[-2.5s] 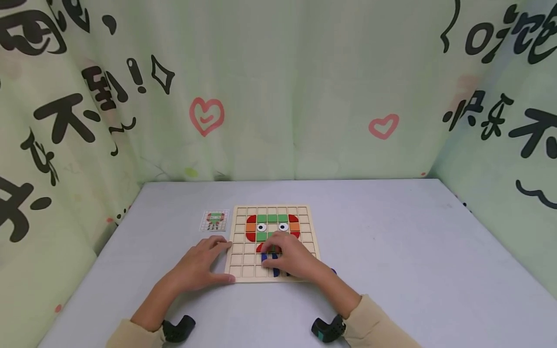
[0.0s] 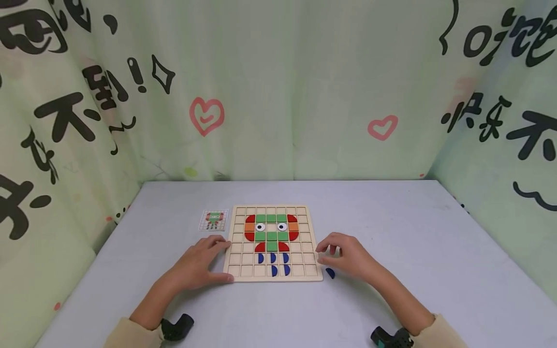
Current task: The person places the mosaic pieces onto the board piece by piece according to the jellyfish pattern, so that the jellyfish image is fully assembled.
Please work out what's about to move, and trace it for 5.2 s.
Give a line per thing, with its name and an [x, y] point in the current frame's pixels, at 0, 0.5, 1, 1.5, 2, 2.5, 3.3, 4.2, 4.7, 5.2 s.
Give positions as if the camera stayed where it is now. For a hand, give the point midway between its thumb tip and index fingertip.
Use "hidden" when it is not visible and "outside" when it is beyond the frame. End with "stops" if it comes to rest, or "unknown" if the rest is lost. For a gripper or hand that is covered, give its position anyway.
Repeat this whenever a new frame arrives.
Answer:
blue semicircle mosaic piece: [330, 274] [330, 274] [330, 272] [329, 273] [324, 266] [311, 259] [286, 258] [270, 266] [264, 268] hidden
right hand: [324, 254] [332, 266] [335, 270] [334, 272] [329, 265] [315, 258] [291, 257] [274, 266] [269, 269] unknown

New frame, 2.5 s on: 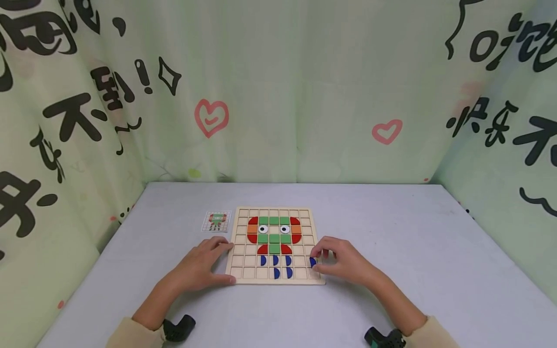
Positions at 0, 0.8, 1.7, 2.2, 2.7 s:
blue semicircle mosaic piece: [313, 262] [288, 260] [272, 268] [266, 270] hidden
right hand: [318, 261] [293, 260] [277, 268] [271, 271] unknown

